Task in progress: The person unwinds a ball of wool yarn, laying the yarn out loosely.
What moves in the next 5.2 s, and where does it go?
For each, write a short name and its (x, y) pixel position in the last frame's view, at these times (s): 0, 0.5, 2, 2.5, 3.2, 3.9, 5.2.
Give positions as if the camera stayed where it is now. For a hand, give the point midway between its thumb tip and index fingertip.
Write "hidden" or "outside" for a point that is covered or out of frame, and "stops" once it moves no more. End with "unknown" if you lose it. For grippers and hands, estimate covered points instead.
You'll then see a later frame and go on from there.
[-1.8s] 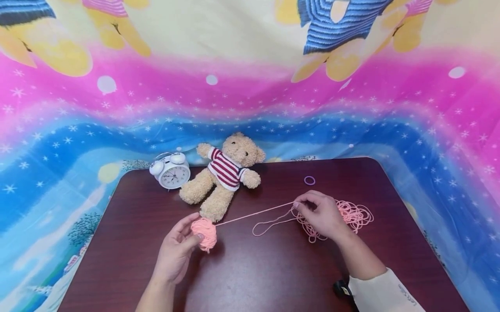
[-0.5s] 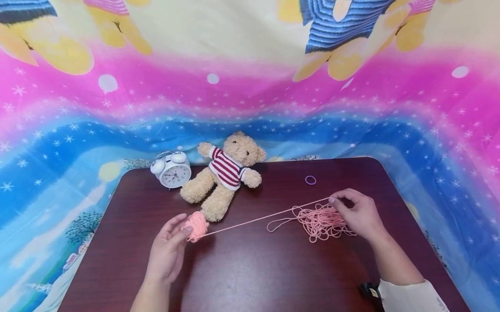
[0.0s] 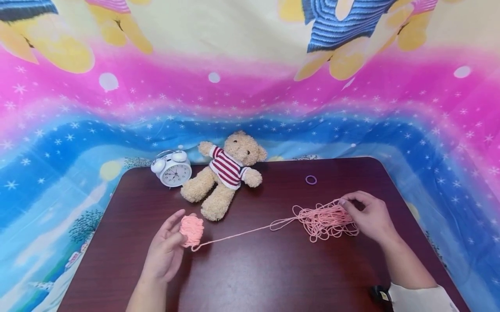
ball of pink yarn: (191, 231) (177, 227) (121, 230) (125, 230) (150, 226) (173, 221) (213, 222)
left hand: (182, 223) (169, 220) (107, 228) (112, 229) (135, 225) (160, 221) (204, 217)
right hand: (337, 200) (351, 200) (399, 204) (381, 206) (335, 209) (307, 212) (240, 232)

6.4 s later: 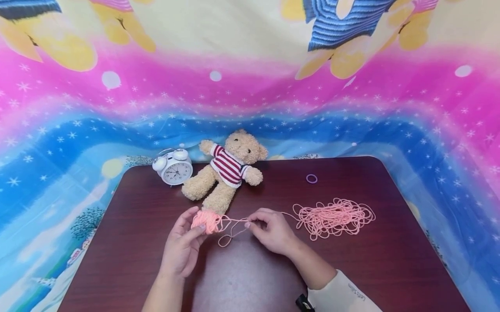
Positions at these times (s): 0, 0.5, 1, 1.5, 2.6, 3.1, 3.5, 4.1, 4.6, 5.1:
ball of pink yarn: (207, 221) (200, 219) (194, 218) (185, 217) (170, 217) (167, 217) (164, 218) (176, 218) (183, 217) (192, 216)
left hand: (199, 217) (192, 215) (188, 215) (178, 214) (163, 214) (159, 214) (156, 215) (168, 215) (174, 214) (183, 213)
right hand: (243, 223) (262, 216) (282, 213) (308, 207) (375, 199) (412, 196) (421, 197) (358, 201) (321, 209) (299, 213)

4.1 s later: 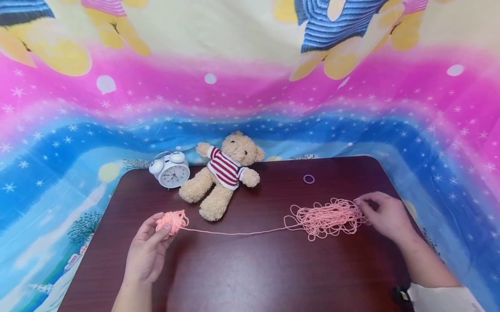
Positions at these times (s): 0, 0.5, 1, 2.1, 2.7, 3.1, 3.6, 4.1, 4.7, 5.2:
ball of pink yarn: (173, 221) (180, 220) (189, 218) (195, 219) (200, 220) (201, 221) (195, 220) (190, 221) (185, 219) (181, 220)
left hand: (164, 218) (171, 217) (180, 216) (188, 217) (192, 218) (193, 218) (188, 218) (183, 217) (179, 216) (174, 216)
right hand: (354, 201) (318, 209) (296, 213) (249, 222) (218, 230) (209, 235) (219, 228) (237, 221) (268, 213) (301, 206)

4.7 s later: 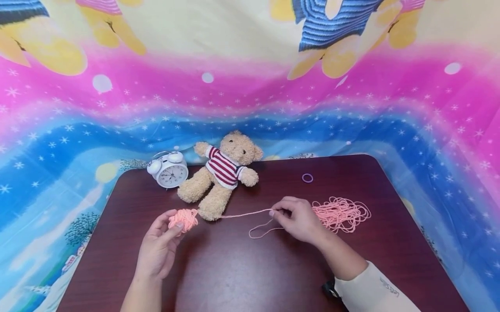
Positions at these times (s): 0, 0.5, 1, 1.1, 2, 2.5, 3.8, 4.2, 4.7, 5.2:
ball of pink yarn: (184, 219) (179, 220) (173, 221) (172, 221) (161, 224) (156, 224) (193, 220) (214, 219) (230, 218) (234, 219)
left hand: (177, 216) (173, 216) (168, 217) (166, 217) (154, 220) (149, 220) (187, 216) (206, 218) (225, 213) (230, 214)
right hand: (267, 212) (299, 205) (334, 201) (344, 200) (394, 198) (402, 197) (310, 210) (278, 218) (244, 231) (239, 230)

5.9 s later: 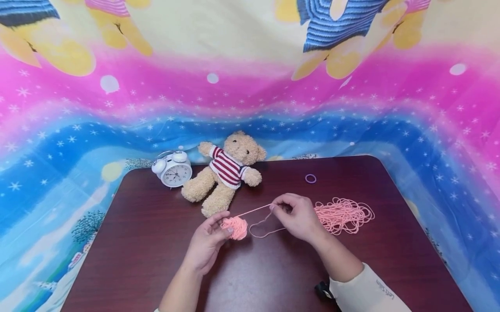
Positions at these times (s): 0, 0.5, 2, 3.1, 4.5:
ball of pink yarn: (235, 228) (233, 232) (191, 235) (161, 235) (190, 220)
left hand: (228, 221) (223, 222) (185, 221) (150, 224) (182, 217)
right hand: (267, 207) (283, 204) (382, 183) (413, 183) (309, 212)

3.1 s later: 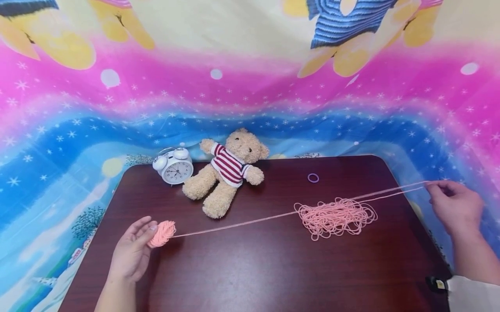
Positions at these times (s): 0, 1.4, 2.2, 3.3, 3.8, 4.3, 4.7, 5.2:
ball of pink yarn: (162, 233) (191, 219) (213, 219) (219, 220) (211, 220) (208, 227) (201, 227) (197, 227)
left hand: (151, 222) (183, 215) (211, 217) (219, 222) (210, 221) (205, 227) (200, 226) (193, 225)
right hand: (419, 185) (312, 212) (260, 226) (232, 233) (248, 232) (266, 218) (286, 205) (322, 198)

